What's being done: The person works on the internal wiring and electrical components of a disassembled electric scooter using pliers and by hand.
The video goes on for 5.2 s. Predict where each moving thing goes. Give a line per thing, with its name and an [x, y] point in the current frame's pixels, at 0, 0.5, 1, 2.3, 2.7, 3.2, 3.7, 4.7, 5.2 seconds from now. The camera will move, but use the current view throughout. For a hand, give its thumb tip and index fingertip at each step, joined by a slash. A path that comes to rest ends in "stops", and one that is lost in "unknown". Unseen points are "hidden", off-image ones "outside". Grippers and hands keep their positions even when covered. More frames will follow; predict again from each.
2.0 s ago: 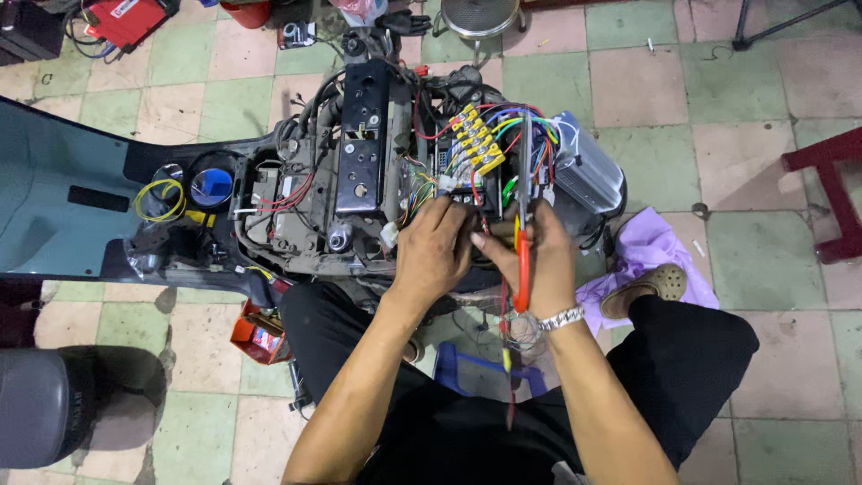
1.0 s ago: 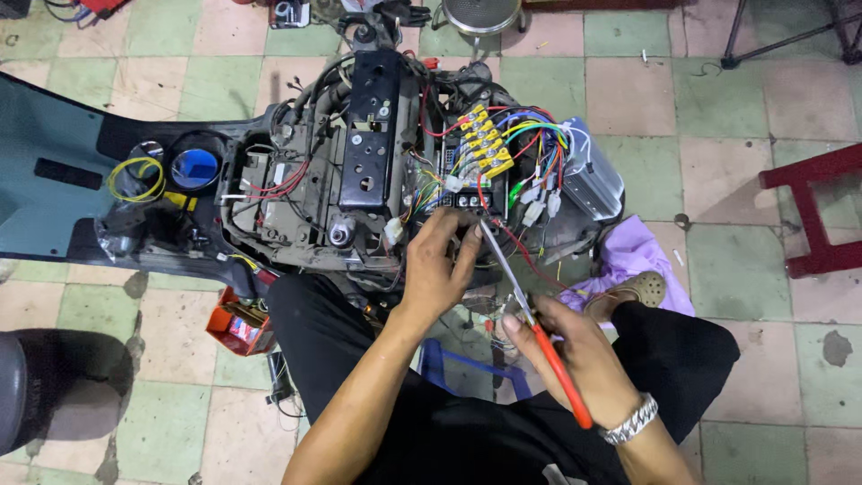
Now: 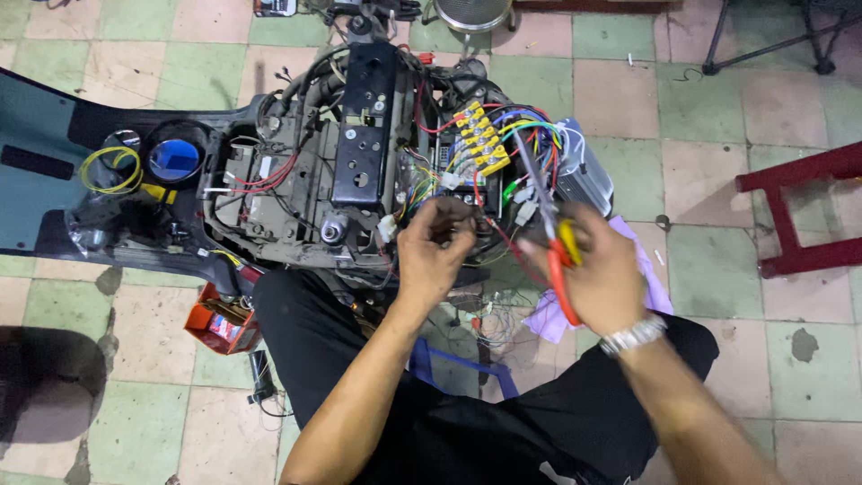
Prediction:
scissors with orange and yellow handles: [552, 226] [495, 236] [500, 282] [492, 274] [527, 234] [525, 223] [536, 199] [542, 235] [511, 212]
loose red wire: [505, 240] [474, 270] [457, 264] [477, 255] [478, 279] [495, 284] [508, 287] [509, 261] [479, 257]
left hand: [470, 222]/[466, 212] [462, 237]/[446, 214] [463, 237]/[468, 223] [475, 240]/[475, 223] [482, 239]/[467, 213] [488, 218]/[477, 220] [462, 221]/[474, 232] [493, 219]/[490, 206] [452, 265]/[457, 246]
right hand: [527, 250]/[556, 216] [474, 260]/[494, 225] [479, 293]/[517, 271] [484, 283]/[503, 276] [490, 240]/[511, 230] [493, 236]/[499, 212] [506, 204]/[508, 201] [504, 248]/[512, 235] [473, 225]/[476, 211]

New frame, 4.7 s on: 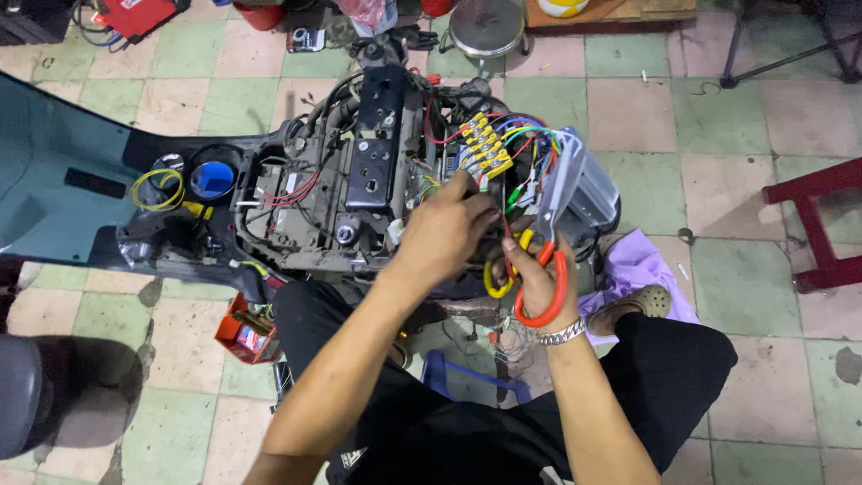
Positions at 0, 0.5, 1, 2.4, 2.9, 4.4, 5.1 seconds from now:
scissors with orange and yellow handles: [543, 232] [513, 211] [504, 216] [516, 231] [515, 227] [525, 293] [544, 282]
loose red wire: [510, 256] [483, 252] [479, 252] [514, 332] [507, 310] [488, 365] [485, 324]
left hand: [494, 215]/[491, 204] [456, 258]/[460, 240] [459, 235]/[452, 243] [478, 237]/[468, 243] [459, 264]/[462, 249] [470, 203]/[457, 218] [473, 274]/[457, 277]
right hand: [507, 244]/[514, 233] [477, 224]/[480, 211] [468, 226]/[486, 207] [481, 249]/[494, 225] [488, 249]/[500, 225] [479, 304]/[490, 293] [496, 295]/[514, 274]

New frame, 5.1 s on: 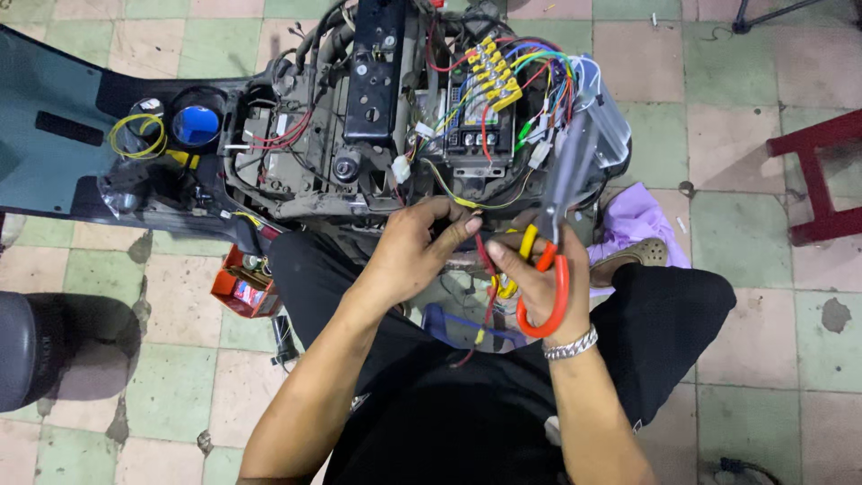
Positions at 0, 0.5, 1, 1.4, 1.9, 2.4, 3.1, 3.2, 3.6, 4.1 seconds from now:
scissors with orange and yellow handles: [552, 232] [587, 235] [606, 254] [542, 270] [517, 272] [515, 276] [538, 280] [547, 273] [566, 273] [555, 366]
loose red wire: [489, 276] [500, 287] [477, 260] [485, 258] [448, 256] [415, 268] [477, 257] [488, 254] [459, 316] [445, 290]
left hand: [477, 223]/[459, 227] [487, 250]/[480, 257] [430, 225]/[442, 229] [422, 225]/[441, 220] [391, 226]/[406, 225] [350, 229]/[358, 240] [486, 286]/[478, 282] [480, 284]/[475, 277] [488, 304]/[481, 309] [480, 281]/[478, 279]
right hand: [501, 247]/[520, 224] [529, 240]/[554, 224] [579, 244]/[573, 236] [485, 271]/[515, 260] [481, 283]/[477, 272] [481, 311]/[472, 307] [492, 302]/[509, 268] [499, 296]/[505, 272] [515, 277]/[516, 272] [549, 365]/[537, 378]

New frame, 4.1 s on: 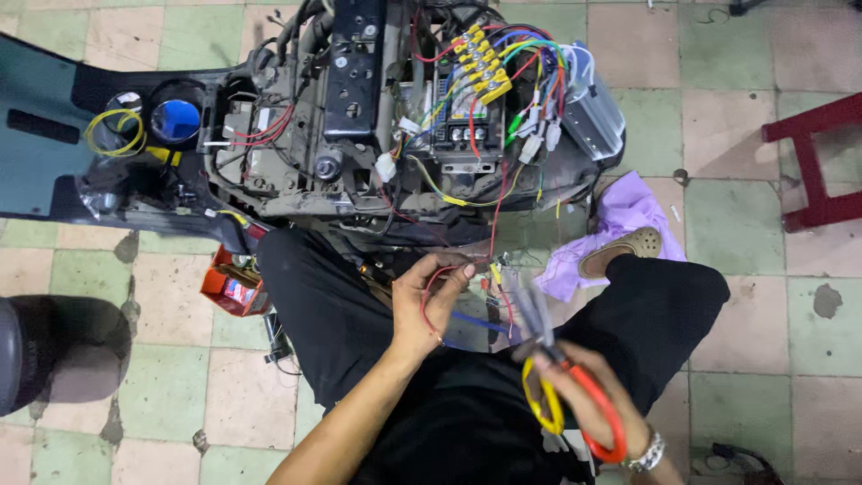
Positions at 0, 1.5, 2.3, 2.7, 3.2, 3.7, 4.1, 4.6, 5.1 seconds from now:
scissors with orange and yellow handles: [547, 356] [437, 317] [470, 336] [402, 361] [247, 150] [251, 144] stops
loose red wire: [434, 280] [385, 223] [386, 260] [331, 252] [287, 276] [329, 230] [433, 317] [475, 322] [509, 327]
blue plastic stool: [478, 325] [478, 325] [478, 325] [478, 325] [478, 325] [478, 325] [478, 325] [470, 339] [425, 283]
left hand: [469, 271]/[468, 269] [421, 272]/[410, 266] [462, 288]/[463, 268] [377, 298]/[374, 289] [322, 301]/[330, 302] [350, 281]/[354, 280] [386, 265]/[394, 276] [453, 233]/[429, 214] [431, 212]/[421, 214]
right hand: [541, 354]/[529, 367] [440, 317]/[461, 310] [483, 332]/[488, 309] [438, 351]/[456, 341] [296, 171]/[297, 141] [331, 240]/[348, 255] [408, 293]/[413, 311] [462, 348]/[464, 347] [494, 271]/[494, 276]

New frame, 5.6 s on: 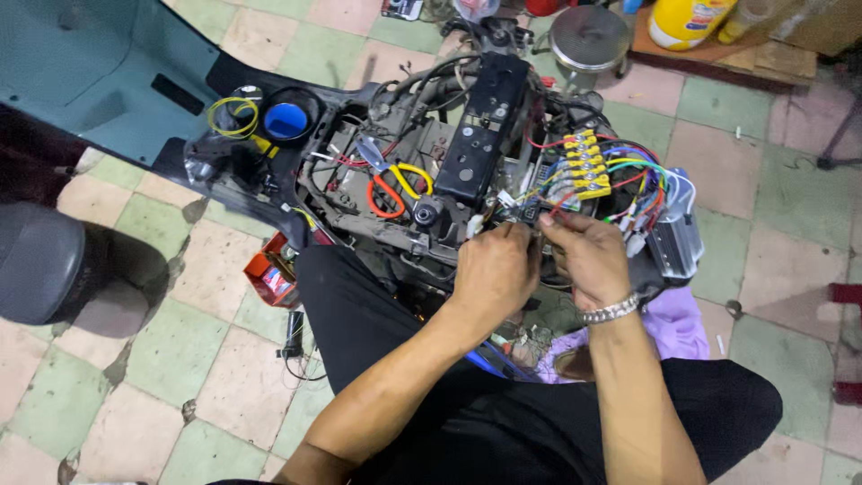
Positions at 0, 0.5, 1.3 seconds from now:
loose red wire: [552, 242] [555, 271] [549, 275]
left hand: [534, 242]/[520, 244] [537, 259]/[532, 236] [525, 231]/[518, 219]

